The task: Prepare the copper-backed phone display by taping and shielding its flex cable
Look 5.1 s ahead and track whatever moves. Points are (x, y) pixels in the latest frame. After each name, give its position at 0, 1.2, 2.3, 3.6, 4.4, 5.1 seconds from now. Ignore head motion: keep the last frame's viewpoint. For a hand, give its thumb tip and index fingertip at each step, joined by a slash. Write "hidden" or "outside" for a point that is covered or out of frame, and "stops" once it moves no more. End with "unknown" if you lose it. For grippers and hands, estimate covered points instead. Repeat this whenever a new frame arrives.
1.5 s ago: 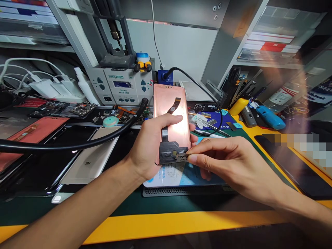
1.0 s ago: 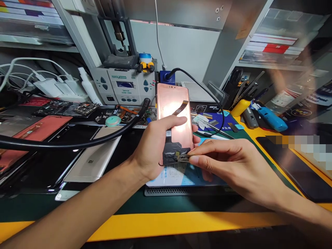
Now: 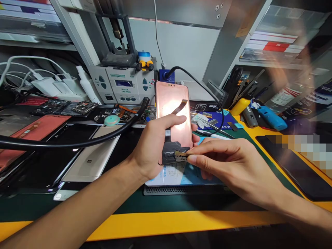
copper-backed phone display: (174, 120) (173, 120) (169, 118) stops
left hand: (186, 117)/(196, 119) (186, 117)/(195, 119) (181, 114)/(193, 117) (178, 114)/(190, 116) stops
right hand: (189, 162)/(183, 157) (187, 160)/(181, 155) (186, 156)/(180, 150) (185, 160)/(181, 155) stops

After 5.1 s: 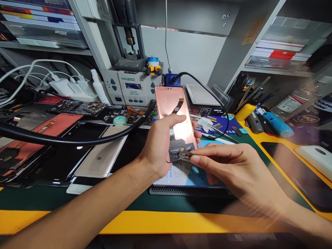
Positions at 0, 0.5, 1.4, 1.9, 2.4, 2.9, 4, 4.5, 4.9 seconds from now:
right hand: (190, 162)/(186, 155) (190, 162)/(187, 157) (189, 161)/(186, 159) (189, 161)/(186, 159) (189, 160)/(186, 160) (189, 160)/(187, 162) (189, 161)/(187, 161) stops

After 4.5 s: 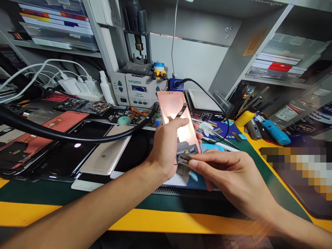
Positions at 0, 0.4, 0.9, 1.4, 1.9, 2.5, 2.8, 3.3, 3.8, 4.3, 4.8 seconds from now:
left hand: (190, 119)/(200, 124) (189, 118)/(200, 123) (189, 119)/(200, 124) (189, 118)/(200, 125) (190, 119)/(199, 124) (189, 118)/(200, 124) (190, 118)/(199, 124) (190, 118)/(200, 125) (188, 118)/(198, 123) (186, 117)/(196, 121) (185, 116)/(195, 119)

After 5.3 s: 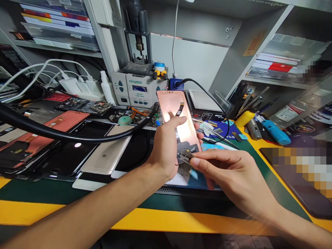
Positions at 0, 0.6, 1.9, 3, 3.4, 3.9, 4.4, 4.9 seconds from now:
copper-backed phone display: (177, 123) (178, 123) (178, 123) (177, 123) (178, 123) (177, 123) (177, 124) (173, 117)
razor blade: (186, 158) (186, 158) (187, 157) (189, 157) (187, 159) (187, 160) (193, 154) (217, 133)
right hand: (191, 161)/(188, 161) (191, 160)/(189, 162) (192, 161)/(189, 162) (193, 165)/(195, 163) (192, 163)/(191, 165) (192, 163)/(190, 164) (197, 160)/(198, 158) (224, 138)/(224, 140)

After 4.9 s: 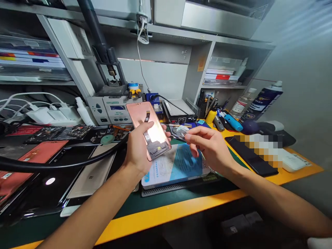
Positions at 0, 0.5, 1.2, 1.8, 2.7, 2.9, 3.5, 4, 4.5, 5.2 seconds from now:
copper-backed phone display: (148, 129) (159, 129) (168, 133) (166, 132) (163, 137) stops
razor blade: (182, 134) (184, 131) (180, 135) (180, 131) (176, 135) (172, 139) (184, 129) (189, 125) (187, 127) (188, 125)
left hand: (156, 124)/(163, 124) (163, 130)/(174, 124) (161, 118)/(185, 128) (153, 116)/(185, 128) (159, 123)/(171, 123) (161, 122)/(173, 121) (161, 122)/(174, 123) (179, 134)/(181, 132) (173, 132)/(179, 130) (162, 122)/(179, 127)
right hand: (185, 137)/(187, 139) (186, 128)/(181, 128) (181, 131)/(177, 131) (181, 130)/(183, 135) (182, 137)/(181, 138) (179, 144)/(176, 143) (189, 133)/(189, 135) (193, 125)/(195, 129) (190, 128)/(193, 131) (190, 127)/(194, 130)

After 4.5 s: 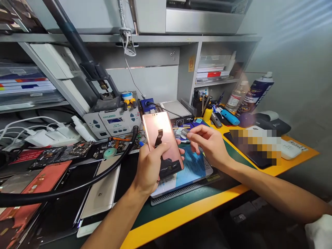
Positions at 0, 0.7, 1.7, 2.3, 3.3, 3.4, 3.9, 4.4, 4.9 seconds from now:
copper-backed phone display: (162, 144) (163, 146) (151, 138) (154, 141) (170, 148) (172, 149) (180, 154) (179, 155) (177, 154)
razor blade: (185, 133) (185, 131) (192, 121) (197, 120) hidden hidden hidden hidden hidden
left hand: (172, 142)/(177, 138) (160, 133)/(177, 136) (154, 134)/(162, 129) (159, 133)/(164, 133) unknown
right hand: (187, 134)/(191, 137) (187, 133)/(192, 134) (194, 121)/(195, 122) (198, 121)/(200, 119) (186, 138)/(184, 127) (182, 146)/(179, 129) (186, 149)/(182, 147) (188, 153)/(179, 148) (189, 152)/(181, 148)

